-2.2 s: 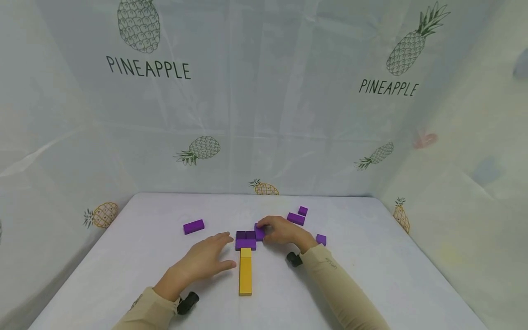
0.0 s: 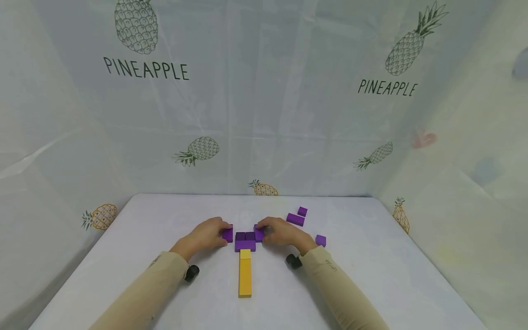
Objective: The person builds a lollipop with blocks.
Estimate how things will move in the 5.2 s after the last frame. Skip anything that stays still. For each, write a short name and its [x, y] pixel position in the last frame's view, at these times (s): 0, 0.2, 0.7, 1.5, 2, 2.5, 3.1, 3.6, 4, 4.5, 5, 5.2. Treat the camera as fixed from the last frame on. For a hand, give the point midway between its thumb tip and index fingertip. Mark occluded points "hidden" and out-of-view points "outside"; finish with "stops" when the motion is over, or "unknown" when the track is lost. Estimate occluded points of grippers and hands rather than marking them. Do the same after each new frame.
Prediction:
right hand: [260, 238] [260, 238] [259, 238] [259, 237] [272, 224] [294, 213] [301, 214] [303, 214] [308, 216] stops

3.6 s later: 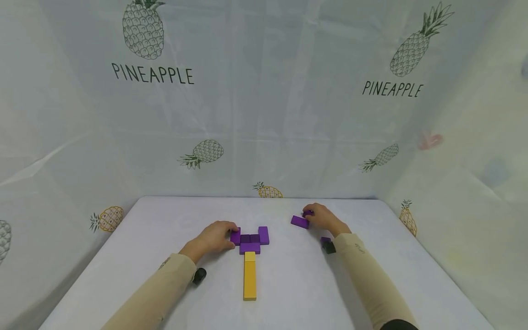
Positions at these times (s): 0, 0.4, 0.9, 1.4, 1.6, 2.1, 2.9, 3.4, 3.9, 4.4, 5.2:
small purple square block: [308, 214] [312, 215] [315, 218] [313, 219] [313, 218] [301, 215] [264, 222] [248, 229] stops
right hand: [307, 216] [313, 218] [317, 221] [316, 221] [316, 220] [303, 218] [264, 225] [247, 231] [244, 232] [244, 233] [256, 228]

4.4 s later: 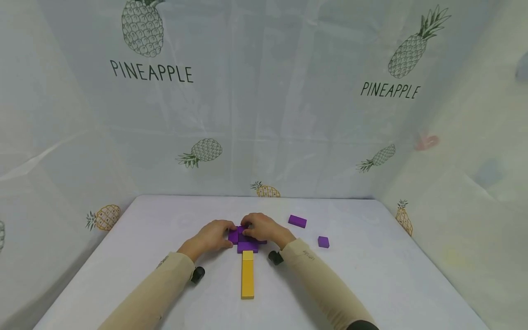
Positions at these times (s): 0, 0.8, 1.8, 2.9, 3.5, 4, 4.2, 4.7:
small purple square block: [323, 242] [323, 242] [323, 242] [324, 241] [305, 239] [284, 233] [277, 229] [261, 226]
right hand: [242, 232] [254, 228] [315, 240] [324, 246] [305, 243] [283, 237] [275, 234] [259, 231]

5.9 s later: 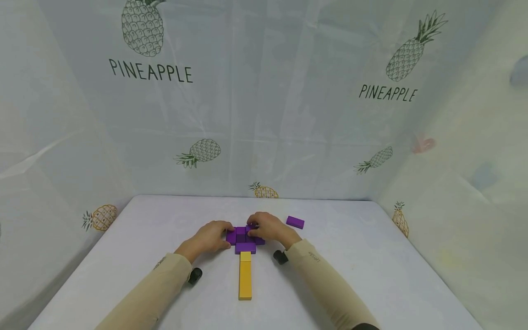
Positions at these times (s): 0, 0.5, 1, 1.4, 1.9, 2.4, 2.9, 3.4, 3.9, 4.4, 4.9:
purple rectangular block: [295, 222] [295, 222] [295, 222] [295, 222] [295, 222] [295, 222] [294, 221] [294, 221] [282, 220] [266, 218] [249, 222]
right hand: [247, 232] [248, 231] [259, 238] [259, 238] [259, 238] [277, 224] [291, 223] [292, 224] [280, 223] [263, 222] [247, 224]

